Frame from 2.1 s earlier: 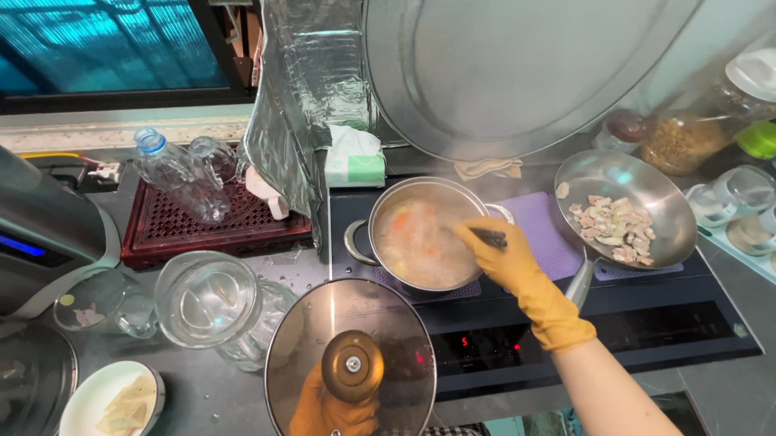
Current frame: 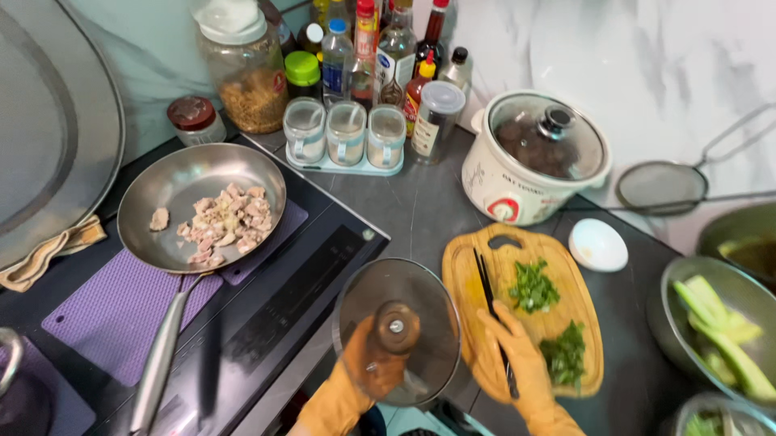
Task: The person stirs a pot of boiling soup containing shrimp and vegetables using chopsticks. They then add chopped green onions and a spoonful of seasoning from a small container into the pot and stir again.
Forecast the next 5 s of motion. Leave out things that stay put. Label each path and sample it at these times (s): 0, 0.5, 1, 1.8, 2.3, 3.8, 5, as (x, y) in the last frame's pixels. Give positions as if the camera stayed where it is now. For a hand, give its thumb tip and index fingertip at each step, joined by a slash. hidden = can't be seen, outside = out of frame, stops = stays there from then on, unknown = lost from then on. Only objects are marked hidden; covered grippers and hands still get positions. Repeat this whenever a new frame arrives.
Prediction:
glass pot lid: (396, 329) (422, 269) (410, 276) (392, 287) stops
pair of black chopsticks: (495, 317) (481, 292) stops
lidded container of white seasoning: (304, 131) (304, 131) (304, 131) (304, 131) (304, 131) (244, 201) outside
small light blue spoon: hidden hidden hidden hidden hidden (260, 210) outside
left hand: (373, 329)/(396, 339) (408, 289)/(404, 289) (385, 327)/(386, 312) outside (250, 325)/(267, 303) (241, 257)/(253, 246) outside
right hand: (499, 354)/(482, 318) (480, 342)/(469, 325) unknown

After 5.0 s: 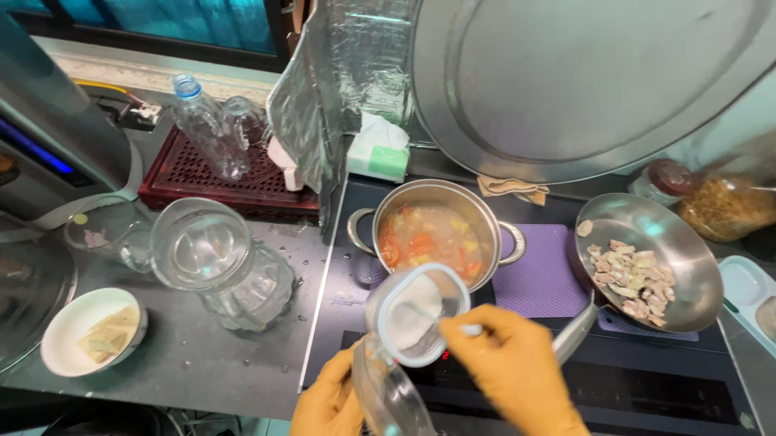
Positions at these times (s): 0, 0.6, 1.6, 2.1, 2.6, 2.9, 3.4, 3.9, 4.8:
lidded container of white seasoning: (416, 315) (396, 277) (345, 279) (405, 288) (713, 334) outside outside (605, 320) (416, 302)
small light blue spoon: (449, 328) (460, 251) (473, 214) (434, 279) (552, 318) (620, 341) (731, 379) (600, 310) (462, 248)
left hand: (378, 368)/(380, 348) (363, 340)/(364, 326) (294, 332)/(309, 333) (374, 326)/(367, 343) (625, 348)/(616, 356) (714, 412)/(706, 411) (695, 419)/(680, 400) (558, 370)/(552, 370) (378, 374)/(379, 364)
right hand: (447, 336)/(450, 343) (500, 260)/(497, 267) (498, 237)/(497, 238) (464, 294)/(464, 283) outside outside outside (662, 329)/(667, 347) (514, 261)/(517, 276)

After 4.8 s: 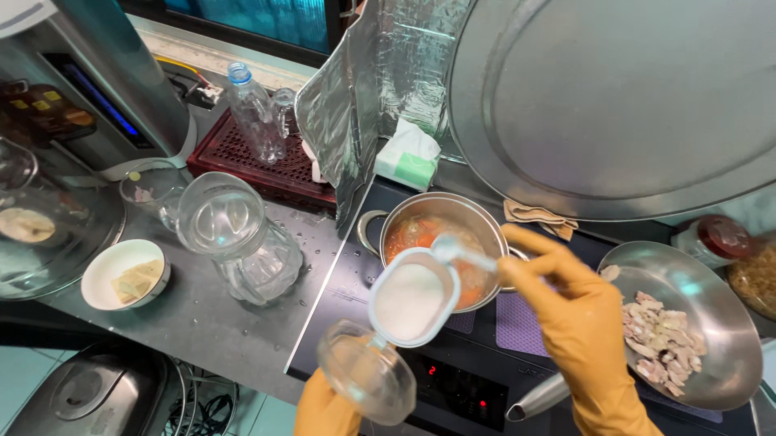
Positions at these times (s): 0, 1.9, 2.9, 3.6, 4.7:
lidded container of white seasoning: (412, 298) outside outside stops
left hand: (364, 359)/(368, 351) (740, 386)/(739, 354) outside outside outside

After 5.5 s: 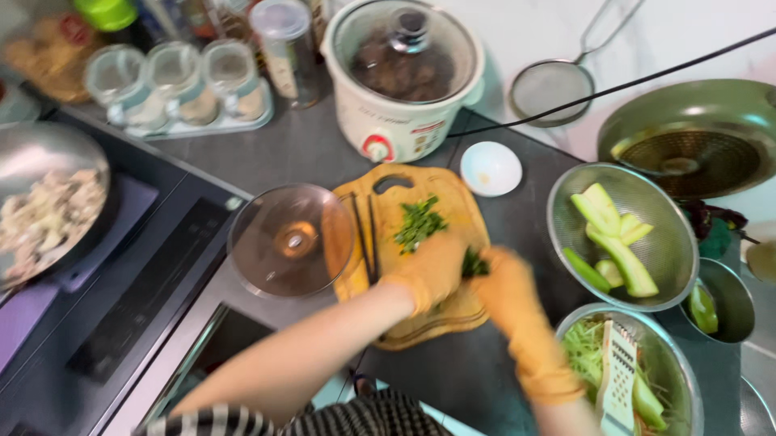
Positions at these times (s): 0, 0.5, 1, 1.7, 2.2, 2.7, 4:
bunch of chopped dark green herbs: (474, 263) outside outside stops
left hand: (461, 276)/(464, 269) (17, 312)/(16, 289) outside outside outside outside outside
right hand: (468, 288)/(474, 260) (67, 310)/(20, 275) outside outside outside outside outside

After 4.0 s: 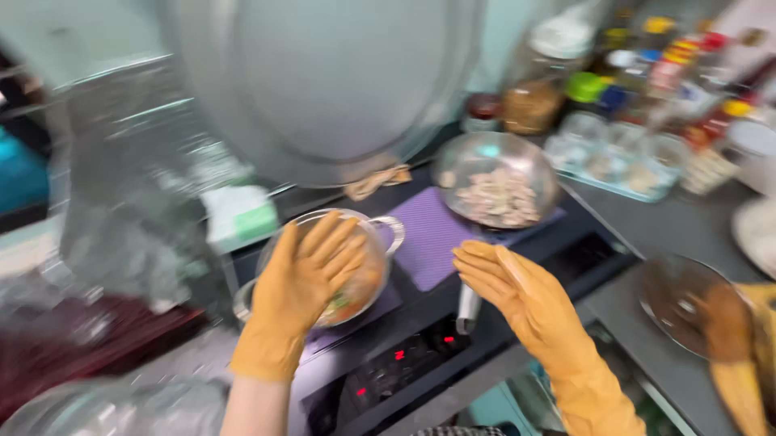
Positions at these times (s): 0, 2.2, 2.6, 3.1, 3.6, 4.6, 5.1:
lidded container of beige seasoning: (616, 151) (551, 242) (446, 293) (340, 313) (297, 324) (281, 342) (277, 346)
small translucent spoon: hidden (535, 241) (441, 287) (343, 308) (316, 252) (271, 348) (273, 349)
left hand: (290, 229)/(336, 222) (535, 311)/(539, 301) (455, 360)/(452, 332) (361, 384)/(374, 370) (323, 402)/(335, 387) (310, 423)/(326, 402) (307, 425)/(323, 402)
right hand: (501, 261)/(470, 250) (619, 239)/(607, 213) (465, 286)/(479, 280) (372, 302)/(391, 300) (355, 242)/(363, 254) (292, 361)/(312, 360) (305, 348)/(324, 353)

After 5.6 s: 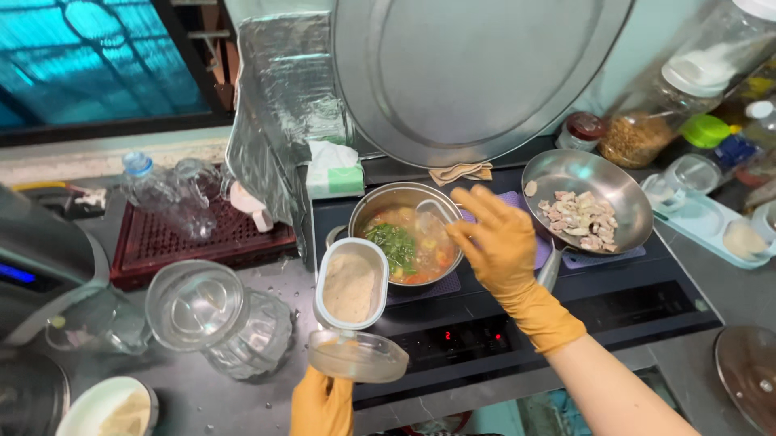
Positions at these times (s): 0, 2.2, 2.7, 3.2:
left hand: (350, 366)/(351, 348) outside unknown

